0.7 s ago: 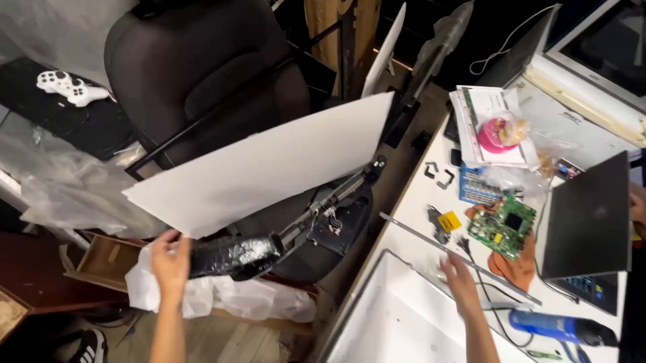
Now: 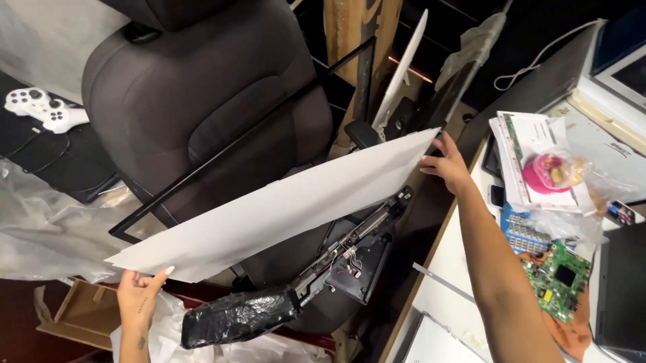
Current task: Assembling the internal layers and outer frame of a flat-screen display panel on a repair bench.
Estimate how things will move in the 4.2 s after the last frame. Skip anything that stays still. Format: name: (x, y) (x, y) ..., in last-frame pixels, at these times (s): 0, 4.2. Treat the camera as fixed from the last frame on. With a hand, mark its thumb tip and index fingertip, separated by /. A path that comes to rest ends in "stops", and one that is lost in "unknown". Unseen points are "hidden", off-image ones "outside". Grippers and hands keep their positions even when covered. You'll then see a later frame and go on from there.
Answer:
large white diffuser sheet stack: (283, 210) outside
left hand: (169, 269)/(148, 276) outside
right hand: (423, 157)/(446, 133) outside

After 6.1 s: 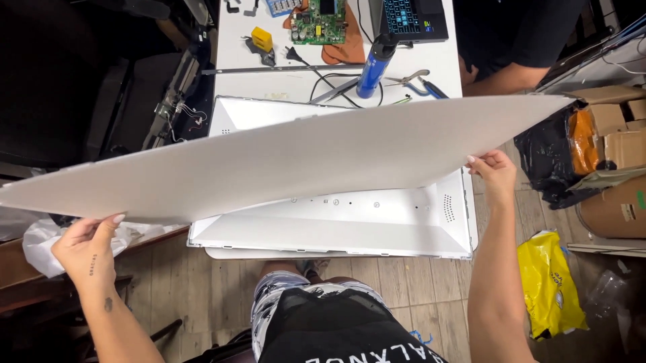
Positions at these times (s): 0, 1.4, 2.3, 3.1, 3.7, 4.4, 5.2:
large white diffuser sheet stack: (293, 163) (335, 174) (343, 174) (336, 185) (328, 186) (329, 181) (322, 173)
left hand: (122, 214)/(112, 210) (191, 161)/(176, 172) (210, 154)/(209, 159) (216, 170)/(208, 174) (212, 164)/(202, 165) (206, 165)/(205, 163) (203, 158)/(201, 159)
right hand: (467, 158)/(475, 155) (493, 181)/(498, 183) (482, 172)/(486, 173) (463, 181)/(470, 185) (460, 185)/(467, 190) (461, 185)/(468, 185) (463, 178)/(470, 183)

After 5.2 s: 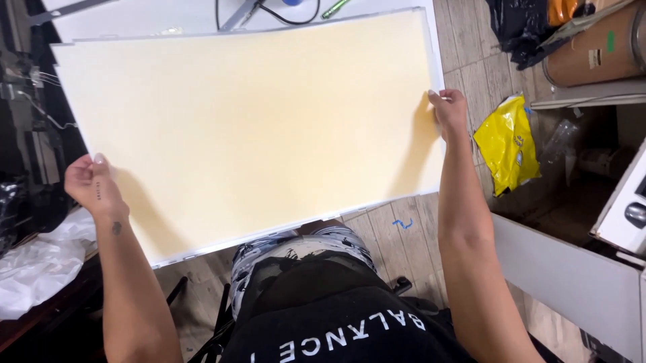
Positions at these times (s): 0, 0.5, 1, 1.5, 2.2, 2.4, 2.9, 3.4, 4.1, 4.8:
large white diffuser sheet stack: (260, 131) (264, 131) (266, 130) (269, 131) (282, 133) (286, 129) (289, 122) (286, 121) (281, 124) (277, 126)
left hand: (95, 155)/(94, 157) (103, 157)/(103, 159) (102, 158)/(98, 160) (103, 156)/(98, 159) (116, 161)/(107, 156) (113, 159)/(116, 166) (111, 160)/(118, 167) (112, 157)/(105, 152) stops

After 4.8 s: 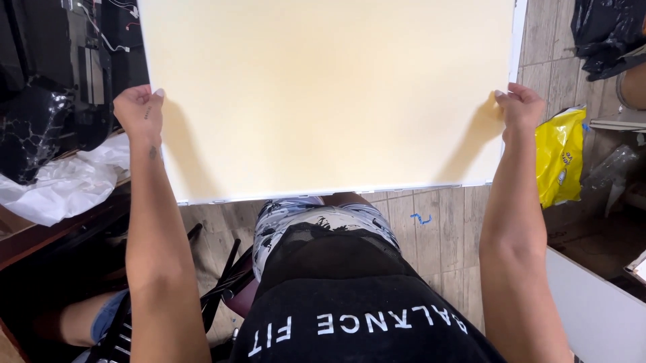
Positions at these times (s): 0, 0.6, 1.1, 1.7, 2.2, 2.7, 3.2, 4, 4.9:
left hand: (160, 90)/(157, 88) (168, 100)/(162, 111) (165, 98)/(162, 98) (155, 87)/(157, 100) (158, 87)/(156, 95) (160, 89)/(157, 97) (159, 90)/(157, 93) (161, 101)/(148, 95) (352, 202)/(360, 192)
right hand: (496, 91)/(508, 85) (489, 95)/(510, 105) (497, 90)/(511, 88) (511, 90)/(514, 95) (508, 93)/(514, 98) (507, 93)/(512, 98) (507, 96)/(512, 96) (500, 105)/(507, 104) (476, 179)/(471, 188)

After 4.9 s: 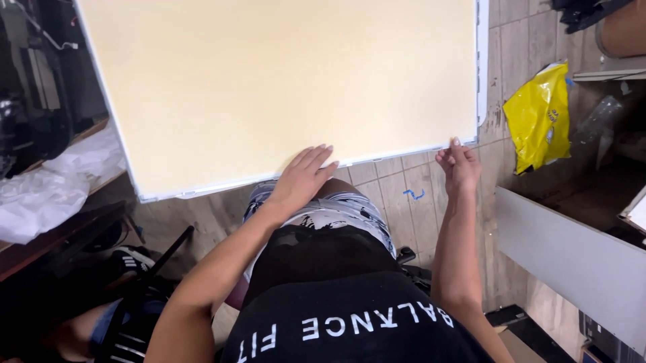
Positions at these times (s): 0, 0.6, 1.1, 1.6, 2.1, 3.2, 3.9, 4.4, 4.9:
large white diffuser sheet stack: (288, 66) (304, 67) (307, 68) (305, 75) (287, 73) (279, 68) (270, 47) (288, 48) (284, 37)
left hand: (329, 176)/(336, 165) (340, 173)/(346, 167) (314, 179)/(312, 162) (168, 196)/(174, 196) (164, 198)/(172, 195) (139, 142)/(114, 136) (126, 62)/(91, 46) (138, 12)/outside outside
right hand: (456, 138)/(453, 148) (458, 140)/(454, 146) (453, 139)/(449, 143) (454, 140)/(450, 147) (460, 141)/(451, 147) (458, 97)/(477, 93) (452, 36)/(476, 31) outside outside

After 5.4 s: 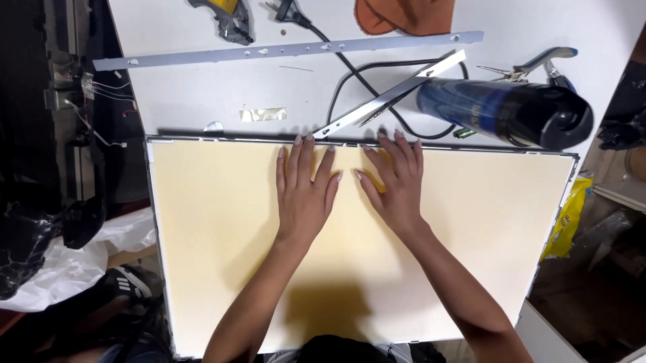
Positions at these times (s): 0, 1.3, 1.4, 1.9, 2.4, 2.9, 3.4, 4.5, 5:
large white diffuser sheet stack: (351, 250) (331, 245) (330, 244) (328, 239) (330, 240) (332, 239) (331, 236) (329, 235) (326, 235)
left hand: (339, 172)/(332, 148) (333, 167)/(326, 153) (332, 168)/(328, 147) (332, 162)/(333, 154) (337, 162)/(342, 150) (334, 159)/(338, 152) (327, 157)/(337, 148) stops
right hand: (358, 171)/(366, 148) (351, 163)/(367, 151) (350, 166)/(367, 153) (358, 160)/(367, 155) (357, 163)/(364, 152) (358, 155)/(365, 150) (357, 152)/(363, 143) (353, 160)/(356, 150) (351, 142)/(355, 141)

